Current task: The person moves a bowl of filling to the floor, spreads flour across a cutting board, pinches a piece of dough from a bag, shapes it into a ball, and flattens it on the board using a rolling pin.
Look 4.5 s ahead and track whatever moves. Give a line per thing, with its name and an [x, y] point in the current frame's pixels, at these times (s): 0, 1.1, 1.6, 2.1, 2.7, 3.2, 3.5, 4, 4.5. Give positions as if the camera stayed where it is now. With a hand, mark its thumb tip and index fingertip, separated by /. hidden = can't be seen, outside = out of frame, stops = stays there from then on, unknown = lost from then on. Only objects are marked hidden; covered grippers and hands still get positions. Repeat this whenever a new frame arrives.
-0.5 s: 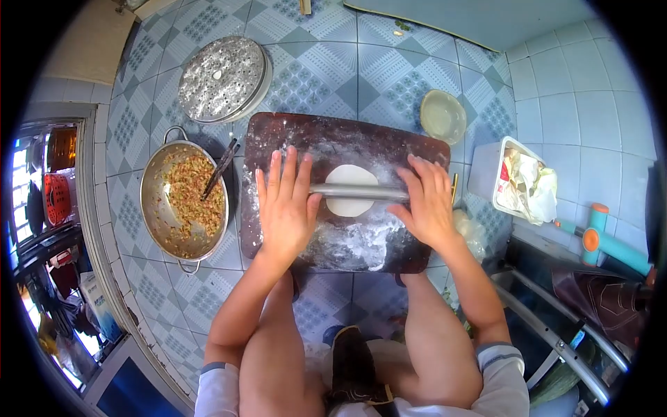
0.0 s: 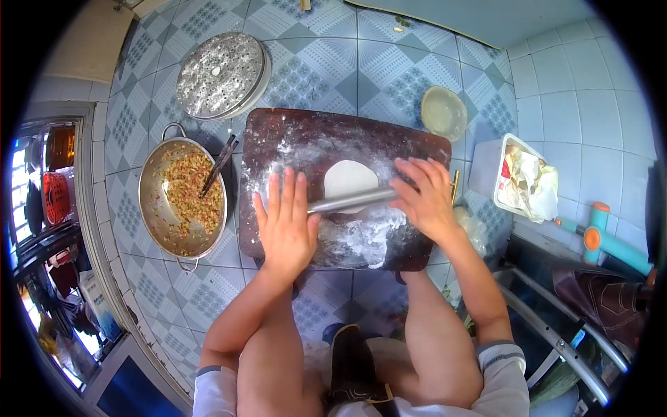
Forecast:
metal rolling pin: [354, 200] [379, 136] [378, 146] [382, 140] [380, 140] [357, 183] [349, 174] [356, 185] [362, 133]
left hand: [310, 213]/[300, 174] [380, 235]/[380, 171] [353, 219]/[358, 180] [341, 173]/[333, 167] [358, 220]/[368, 212] [297, 177]/[281, 142] [292, 159]/[273, 123] [304, 168]/[284, 128] [314, 175]/[307, 159]
right hand: [393, 203]/[395, 184] [425, 177]/[438, 161] [427, 183]/[438, 165] [426, 180]/[439, 165] [426, 180]/[439, 165] [385, 189]/[388, 164] [375, 183]/[385, 147] [383, 207]/[391, 163] [415, 172]/[421, 155]

